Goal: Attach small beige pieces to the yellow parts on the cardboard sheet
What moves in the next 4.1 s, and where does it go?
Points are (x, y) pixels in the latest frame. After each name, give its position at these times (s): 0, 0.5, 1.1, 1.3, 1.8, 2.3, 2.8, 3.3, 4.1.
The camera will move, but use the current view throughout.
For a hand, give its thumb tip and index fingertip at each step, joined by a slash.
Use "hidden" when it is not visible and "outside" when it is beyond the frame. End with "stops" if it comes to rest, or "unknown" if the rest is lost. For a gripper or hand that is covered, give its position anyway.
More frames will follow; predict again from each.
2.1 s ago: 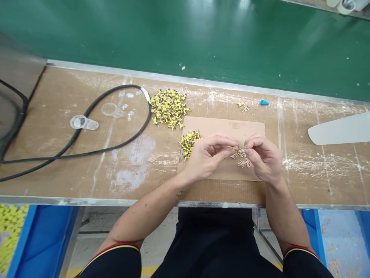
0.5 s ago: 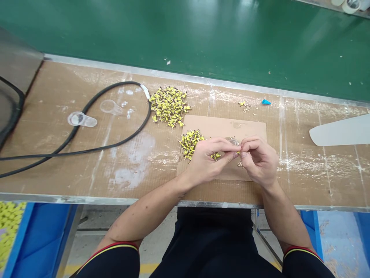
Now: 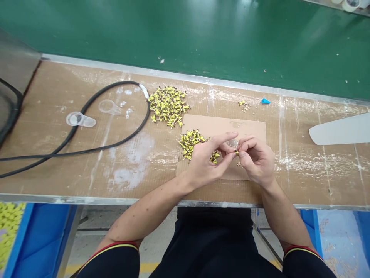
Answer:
small yellow and black part: (237, 153) (238, 155) (240, 158) (241, 159) (243, 166) (243, 166) (242, 166) hidden hidden
left hand: (234, 155)/(241, 136) (235, 158)/(236, 142) (236, 162)/(237, 152) (237, 163)/(239, 152) (238, 168)/(243, 164) (238, 170)/(241, 157) (236, 168)/(236, 153) (164, 99)/(157, 93) (213, 148)/(217, 142)
right hand: (238, 153)/(240, 157) (238, 156)/(242, 161) (240, 160)/(241, 163) (241, 162)/(240, 163) (243, 167)/(244, 169) (245, 168)/(244, 169) (245, 166)/(243, 166) (264, 142)/(264, 144) (246, 151)/(242, 152)

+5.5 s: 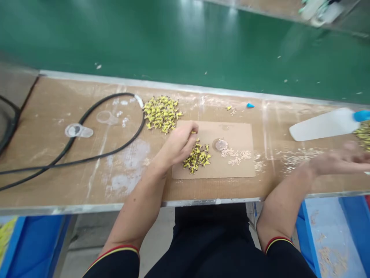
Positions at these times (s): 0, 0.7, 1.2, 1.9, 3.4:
white squeeze bottle with blue nozzle: (328, 124) (325, 142) (240, 184) (225, 183) (225, 182)
left hand: (193, 135)/(195, 137) (183, 129)/(185, 131) (183, 131)/(185, 133) (180, 131)/(182, 132) (178, 130)/(180, 132)
right hand: (346, 139)/(320, 121) (297, 138)/(322, 132) (236, 191)/(248, 169) (228, 187)/(239, 167) (228, 185)/(240, 168)

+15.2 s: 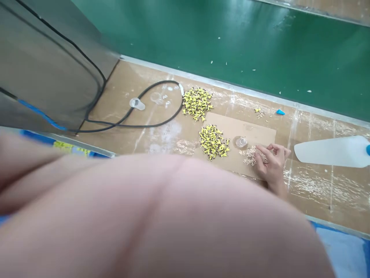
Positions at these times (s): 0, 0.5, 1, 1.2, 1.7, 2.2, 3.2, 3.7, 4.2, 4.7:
small yellow and black part: hidden hidden (160, 110) (191, 111) (223, 113) hidden hidden hidden (221, 113) (221, 113)
tiny beige piece: hidden hidden hidden hidden hidden (258, 137) (245, 142) (247, 139) (241, 138) (240, 139)
right hand: (254, 151)/(252, 146) (253, 150)/(252, 145) (263, 140)/(258, 135) (258, 142)/(253, 140) (252, 145)/(250, 147) (260, 139)/(259, 139) (243, 145)/(242, 146) (248, 139)/(245, 140) (245, 140)/(241, 140) (243, 141)/(239, 141)

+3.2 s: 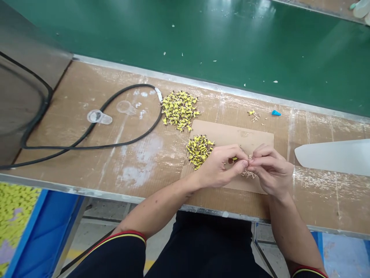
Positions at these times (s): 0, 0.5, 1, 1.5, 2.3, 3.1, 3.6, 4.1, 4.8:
small yellow and black part: hidden hidden (215, 125) (216, 124) (236, 143) (241, 147) (247, 158) stops
tiny beige piece: (249, 161) (249, 154) (241, 150) (240, 152) (255, 153) (258, 154) (250, 158) hidden hidden
left hand: (248, 163)/(247, 168) (233, 142)/(238, 148) (220, 125)/(219, 120) (222, 127)/(220, 122) (242, 145)/(238, 140) (246, 151)/(244, 147) (253, 161)/(243, 160) (253, 160)/(245, 160) (244, 158)/(244, 161)
right hand: (246, 164)/(246, 166) (251, 154)/(247, 155) (246, 152)/(241, 153) (244, 154)/(239, 154) (255, 152)/(254, 153) (257, 154)/(256, 156) (250, 159)/(249, 160) (248, 158)/(248, 159) (247, 159)/(246, 161)

